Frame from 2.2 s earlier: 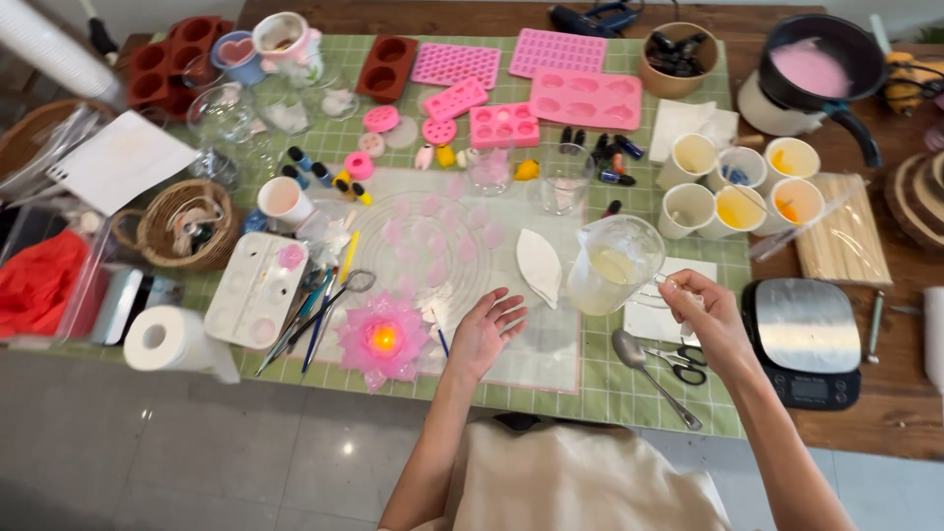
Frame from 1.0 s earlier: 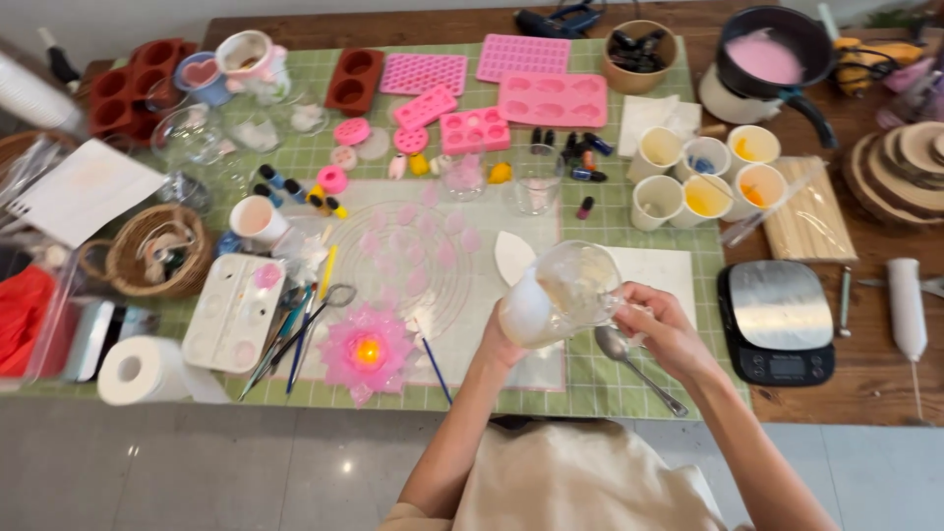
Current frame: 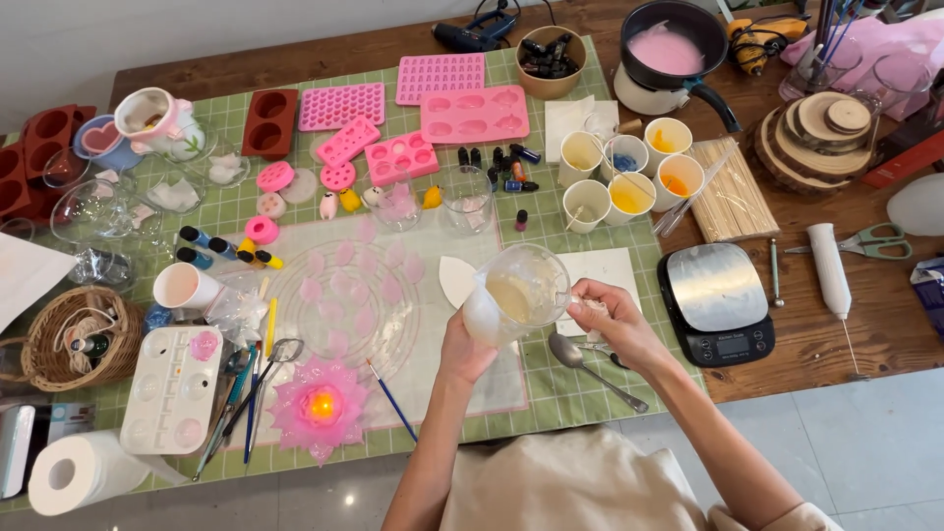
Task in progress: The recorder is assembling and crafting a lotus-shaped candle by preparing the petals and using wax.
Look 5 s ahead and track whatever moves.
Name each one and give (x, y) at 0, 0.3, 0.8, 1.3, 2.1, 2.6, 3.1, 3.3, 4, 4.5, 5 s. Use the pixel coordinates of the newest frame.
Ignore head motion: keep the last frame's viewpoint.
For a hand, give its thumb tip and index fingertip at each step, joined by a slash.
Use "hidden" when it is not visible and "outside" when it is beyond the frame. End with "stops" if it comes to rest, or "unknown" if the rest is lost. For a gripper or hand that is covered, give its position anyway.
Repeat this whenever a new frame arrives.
clear plastic measuring jug: (518, 292) (536, 284) (545, 282) (623, 113) (577, 68) (569, 90) (573, 99) (588, 106) stops
crumpled white tissue: (593, 307) (610, 298) (627, 294) hidden hidden hidden hidden hidden (665, 358) (634, 423) (611, 418)
left hand: (475, 294)/(501, 278) (469, 291)/(487, 283) (469, 289)/(485, 283) (467, 286)/(482, 280) (454, 268)/(466, 260) (452, 264)/(463, 256) (463, 256)/(474, 251) (458, 261)/(470, 255) (453, 324)/(466, 319) (478, 358)/(492, 354) (463, 360)/(475, 357)
right hand: (573, 306)/(570, 315) (583, 302)/(586, 298) (596, 298)/(599, 291) (675, 151)/(677, 159) (613, 65)/(612, 81) (603, 78)/(602, 95) (606, 88)/(611, 89) (612, 97)/(620, 82) (657, 352)/(652, 337) (633, 414)/(624, 417) (618, 393)/(605, 411)

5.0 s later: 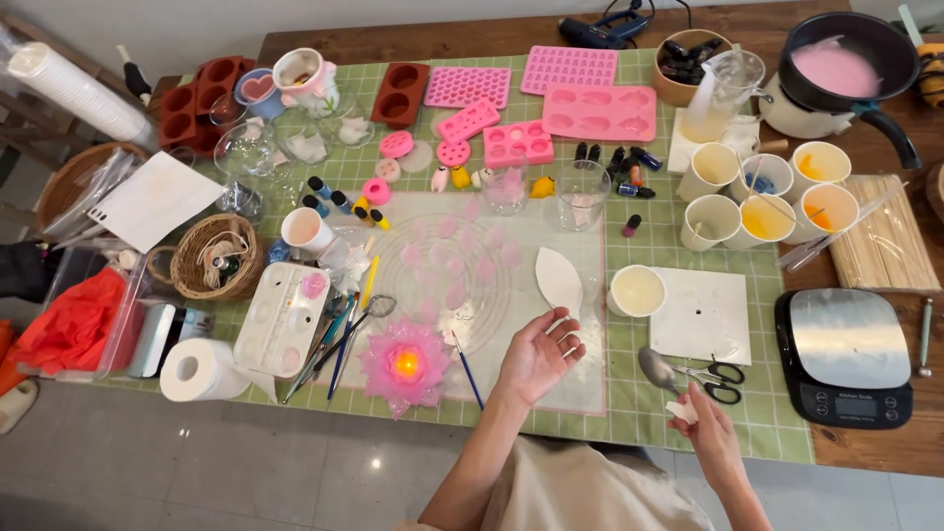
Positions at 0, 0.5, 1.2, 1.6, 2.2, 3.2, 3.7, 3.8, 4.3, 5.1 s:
crumpled white tissue: (683, 410) (674, 393) (667, 380) (657, 380) (688, 365) (775, 392) (849, 367) (859, 365) (701, 392) (513, 304)
left hand: (550, 315)/(562, 314) (538, 306)/(551, 303) (522, 305)/(533, 301) (619, 327)/(616, 325) (682, 365)/(691, 355) (780, 403)/(765, 389) (860, 370)/(840, 359) (821, 350)/(804, 345) (505, 308)/(499, 305) (379, 203)/(375, 202)
right hand: (695, 387)/(677, 402) (678, 383)/(665, 382) (662, 374)/(655, 370) (662, 364)/(646, 364) (694, 345)/(680, 349) (794, 383)/(760, 382) (856, 353)/(837, 358) (857, 347)/(845, 354) (698, 382)/(689, 389) (504, 299)/(509, 298)

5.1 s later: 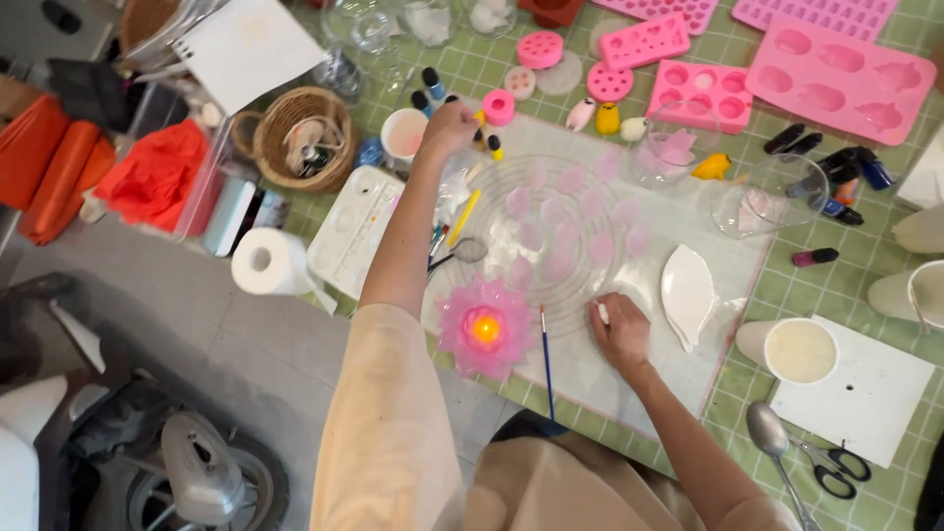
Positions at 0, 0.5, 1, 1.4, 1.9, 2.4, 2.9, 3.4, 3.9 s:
crumpled white tissue: (603, 313) (591, 312) (589, 312) (590, 313) (663, 418) (676, 431) (730, 441) (721, 437) (704, 439)
yellow wax lotus center: (478, 117) (470, 104) (462, 92) (528, 214) (651, 420) (693, 431) (696, 447) (686, 440) (671, 440)
left hand: (476, 120)/(472, 115) (484, 119)/(470, 123) (467, 93)/(449, 105) (458, 199)/(506, 196) (631, 375)/(594, 337) (677, 416)/(664, 369) (654, 393)/(646, 352) (645, 388)/(646, 353) (645, 389)/(637, 352)
right hand: (594, 302)/(601, 304) (584, 301)/(593, 308) (580, 303)/(588, 307) (583, 306)/(588, 308) (694, 374)/(626, 361) (746, 381)/(655, 386) (656, 421)/(703, 374) (655, 415)/(699, 372) (645, 420)/(677, 376)

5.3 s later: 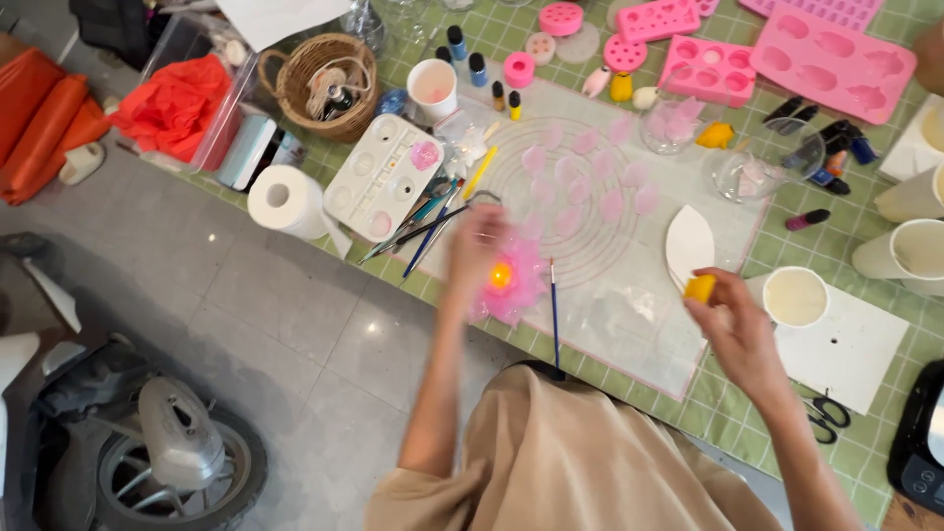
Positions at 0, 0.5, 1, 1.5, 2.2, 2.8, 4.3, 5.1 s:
crumpled white tissue: hidden (712, 321) (659, 330) (667, 343) (713, 347) (682, 368) (768, 364) (768, 364)
yellow wax lotus center: (699, 289) (711, 285) (665, 299) (668, 313) (737, 327) (709, 346) outside (742, 426)
silver needle tool: hidden hidden (439, 233) (374, 179) (613, 256) (672, 302) (710, 321) (647, 434)
left hand: (511, 229)/(504, 217) (419, 255)/(420, 249) (425, 254)/(423, 239) (390, 193)/(358, 159) (614, 280)/(598, 281) (689, 356)/(668, 336) (724, 351)/(718, 348) (626, 452)/(632, 449)
right hand: (687, 313)/(697, 277) (726, 280)/(695, 272) (687, 292)/(650, 294) (689, 305)/(648, 302) (764, 309)/(719, 321) (745, 341)/(698, 327) outside (764, 422)/(736, 410)

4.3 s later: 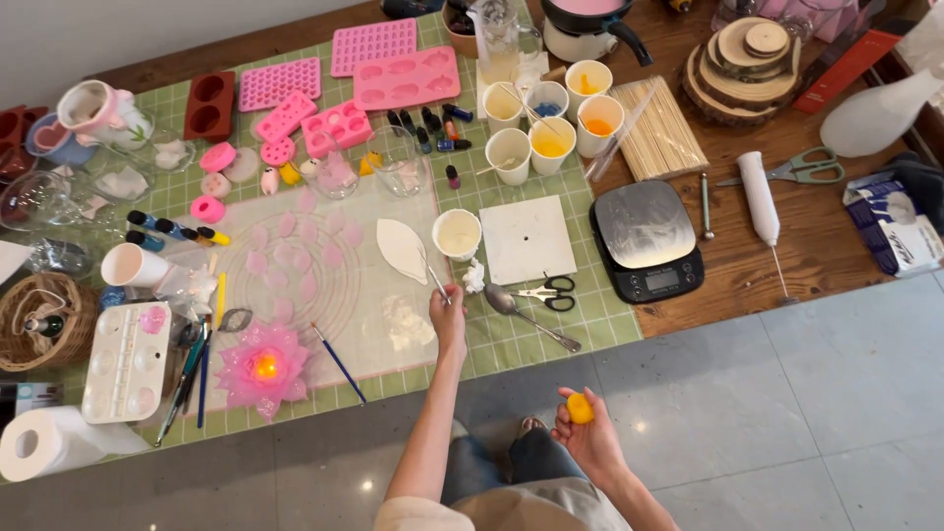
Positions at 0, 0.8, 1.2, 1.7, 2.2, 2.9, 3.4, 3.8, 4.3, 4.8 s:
yellow wax lotus center: (580, 407) (485, 325) (453, 327) (445, 335) (468, 386) (505, 440) (509, 440) stops
silver needle tool: (435, 276) (403, 383) (408, 424) (421, 387) (414, 480) (451, 510) (459, 501) stops
left hand: (458, 287)/(457, 288) (401, 407)/(403, 402) (407, 442)/(409, 424) (419, 402)/(427, 397) (405, 487)/(417, 457) (455, 506)/(467, 493) (463, 496)/(474, 485) stops
right hand: (588, 390)/(561, 392) (492, 311)/(474, 318) (453, 316)/(443, 324) (447, 319)/(434, 332) (466, 371)/(459, 383) (514, 423)/(493, 438) (517, 423)/(498, 437) stops

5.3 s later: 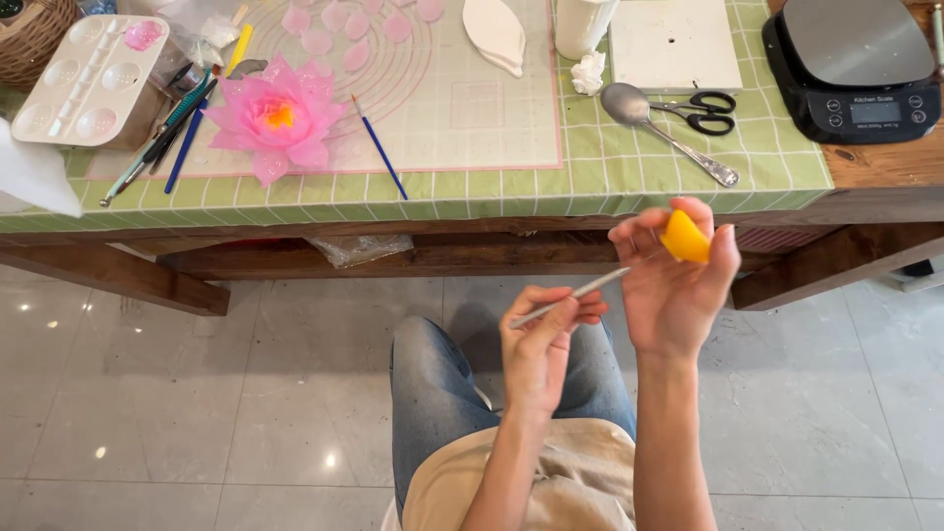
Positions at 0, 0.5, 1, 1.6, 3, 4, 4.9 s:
yellow wax lotus center: (684, 237) (702, 230) (588, 54) (540, 25) (538, 35) (540, 42) (543, 47)
silver needle tool: (569, 296) (592, 296) (562, 113) (530, 88) stops
left hand: (567, 303)/(569, 292) (621, 296)/(615, 281) (552, 130)/(557, 121) (526, 101)/(531, 98) (518, 117)/(526, 82) (518, 118)/(528, 84) (521, 115)/(532, 93)
right hand: (725, 229)/(675, 209) (728, 228)/(684, 211) (564, 60)/(570, 27) (546, 8)/(523, 11) (528, 30)/(526, 22) (529, 36)/(529, 29) (531, 41)/(531, 33)

